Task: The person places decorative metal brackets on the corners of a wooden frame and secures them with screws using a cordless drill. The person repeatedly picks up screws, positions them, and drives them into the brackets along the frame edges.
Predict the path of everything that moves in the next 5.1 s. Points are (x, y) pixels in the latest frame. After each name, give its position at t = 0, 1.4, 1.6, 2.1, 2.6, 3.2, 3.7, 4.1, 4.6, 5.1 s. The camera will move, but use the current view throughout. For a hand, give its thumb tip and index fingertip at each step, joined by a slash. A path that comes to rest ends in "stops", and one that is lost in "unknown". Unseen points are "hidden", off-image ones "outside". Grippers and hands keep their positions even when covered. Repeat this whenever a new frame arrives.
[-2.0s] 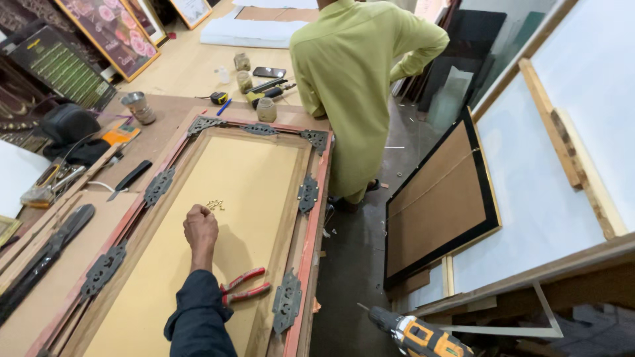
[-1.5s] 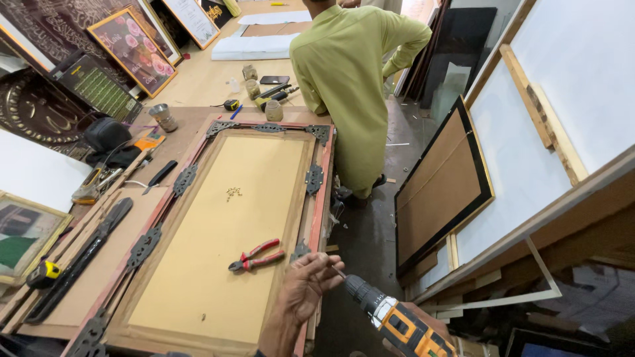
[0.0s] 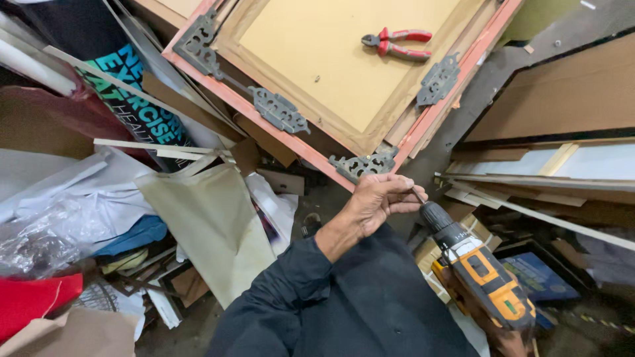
orange and black cordless drill: (486, 281) (428, 215) (428, 213) (429, 211) (432, 213) (430, 211) (431, 200) (426, 195) (486, 210) (542, 225)
small brass screw: (410, 187) (371, 164) (371, 166) (371, 165) (372, 163) (370, 163) (366, 161) (366, 160) (367, 163) hidden
left hand: (406, 182)/(412, 184) (354, 208)/(347, 136) (353, 202)/(349, 133) (352, 200)/(349, 135) (354, 201)/(350, 136) (353, 198)/(349, 135) (346, 160)/(354, 135) (345, 163)/(353, 137) (336, 174)/(352, 137) (386, 187)/(360, 150)
right hand: (454, 268)/(465, 251) (406, 235)/(412, 218) (405, 233)/(415, 218) (406, 235)/(413, 217) (404, 235)/(417, 221) (401, 232)/(413, 215) (409, 223)/(417, 207) (413, 219)/(416, 205) (452, 240)/(466, 215) (495, 235)/(506, 231)

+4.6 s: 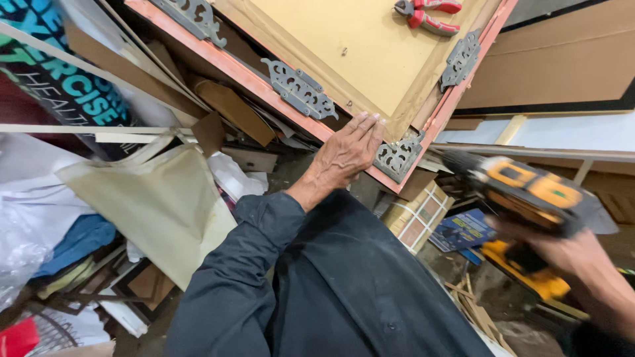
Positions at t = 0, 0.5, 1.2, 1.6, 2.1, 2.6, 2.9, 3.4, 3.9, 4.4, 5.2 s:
orange and black cordless drill: (526, 196) (536, 198) (557, 159) (584, 118) (591, 55) (603, 7) outside (587, 18) outside outside outside
left hand: (355, 161)/(379, 121) (415, 174)/(386, 135) (420, 166)/(397, 150) (445, 95)/(434, 59) outside outside outside outside outside outside outside
right hand: (492, 226)/(501, 200) (496, 209)/(503, 204) (535, 161)/(536, 151) (551, 135)/(553, 124) (557, 80)/(558, 69) (587, 33)/(584, 22) (606, 5)/(600, 1) (583, 19)/(568, 14) outside outside outside

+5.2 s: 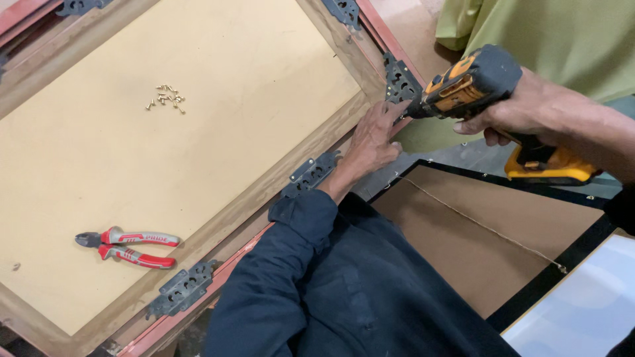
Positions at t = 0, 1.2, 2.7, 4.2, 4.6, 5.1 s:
orange and black cordless drill: (474, 91) (462, 76) (507, 77) (450, 194) (458, 191) (533, 130)
small brass screw: hidden hidden hidden (344, 113) (370, 112) (425, 97)
left hand: (395, 146)/(407, 99) (402, 144)/(403, 99) (388, 147)/(367, 105) (335, 106)/(343, 113) (363, 102)/(372, 108) (403, 112)/(397, 82)
right hand: (461, 129)/(477, 127) (455, 118)/(468, 103) (476, 140)/(481, 116) (414, 209)/(418, 189) (428, 204)/(434, 185) (496, 161)/(504, 134)

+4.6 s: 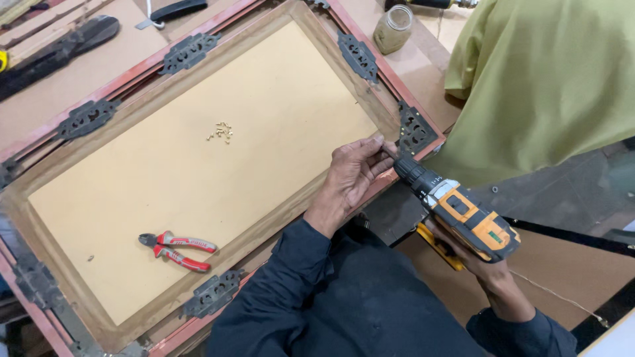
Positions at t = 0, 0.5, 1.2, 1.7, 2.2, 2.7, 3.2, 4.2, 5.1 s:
orange and black cordless drill: (467, 219) (530, 163) (489, 113) (488, 114) (490, 114) (489, 112) (488, 112) (522, 109) (464, 239)
small brass screw: (383, 146) (430, 133) (425, 136) (425, 135) (425, 134) (423, 133) (423, 134) hidden (413, 153)
left hand: (377, 138)/(385, 143) (414, 148)/(408, 123) (424, 166)/(439, 121) (429, 167)/(439, 122) (430, 165)/(439, 121) (431, 165)/(437, 121) (427, 164)/(434, 121) (406, 157)/(394, 125) (232, 127)/(225, 130)
right hand: (439, 230)/(445, 214) (498, 190)/(504, 167) (480, 147)/(489, 139) (479, 147)/(489, 140) (479, 147)/(489, 141) (480, 145)/(495, 141) (480, 147)/(493, 142) (497, 158)/(504, 144) (439, 260)/(444, 241)

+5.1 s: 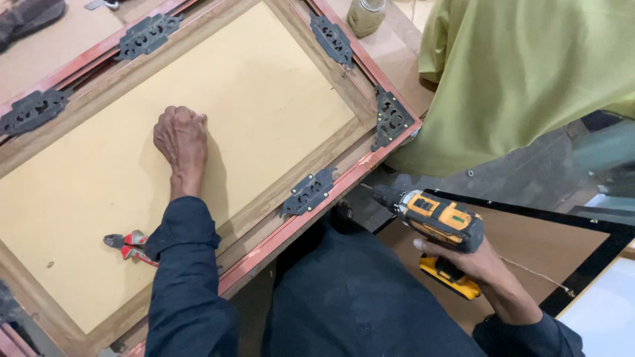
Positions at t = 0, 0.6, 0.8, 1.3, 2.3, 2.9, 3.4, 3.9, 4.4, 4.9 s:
orange and black cordless drill: (442, 222) (442, 233) (442, 227) (430, 233) (465, 145) (468, 141) (469, 134) (472, 129) (484, 152) (480, 190)
small brass screw: hidden (344, 143) (354, 145) (371, 152) (410, 114) (411, 116) (409, 115) (408, 110) (413, 128) (413, 126)
left hand: (202, 116)/(194, 120) (332, 130)/(338, 136) (351, 135)/(355, 143) (373, 140)/(372, 148) (421, 125)/(383, 93) (421, 127)/(388, 97) (422, 128)/(390, 98) (409, 120)/(399, 106) (408, 114)/(416, 121) (406, 119)/(413, 120)
right hand: (419, 244)/(423, 226) (406, 243)/(412, 225) (408, 242)/(414, 224) (409, 230)/(417, 212) (445, 162)/(455, 154) (445, 162)/(457, 156) (447, 157)/(456, 146) (450, 153)/(460, 144) (454, 175)/(467, 156) (451, 199)/(460, 182)

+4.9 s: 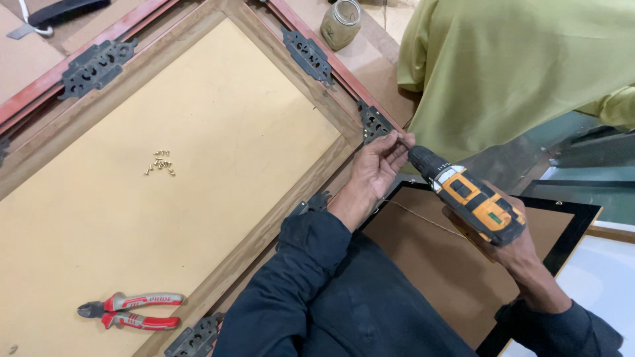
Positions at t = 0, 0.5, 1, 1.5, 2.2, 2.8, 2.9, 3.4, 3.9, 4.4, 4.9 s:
orange and black cordless drill: (473, 203) (466, 224) (446, 231) (436, 234) (453, 157) (453, 140) (454, 139) (449, 138) (446, 135) (436, 121) (440, 119)
small brass screw: (399, 140) (403, 142) (399, 144) (404, 146) (394, 136) (394, 126) stops
left hand: (392, 133)/(398, 134) (395, 139)/(400, 138) (393, 141)/(395, 142) (399, 143)/(405, 140) (411, 154)/(370, 116) (413, 141)/(369, 113) (412, 142)/(368, 113) (411, 140)/(369, 113) (408, 139)/(369, 113) (403, 142)/(368, 111) (392, 143)/(367, 112)
right hand: (447, 215)/(453, 197) (448, 223)/(455, 203) (439, 233)/(449, 208) (432, 234)/(446, 208) (442, 182)/(443, 159) (433, 165)/(438, 149) (434, 166)/(440, 152) (434, 165)/(437, 146) (436, 164)/(441, 143) (433, 152)/(437, 133) (438, 150)/(434, 129)

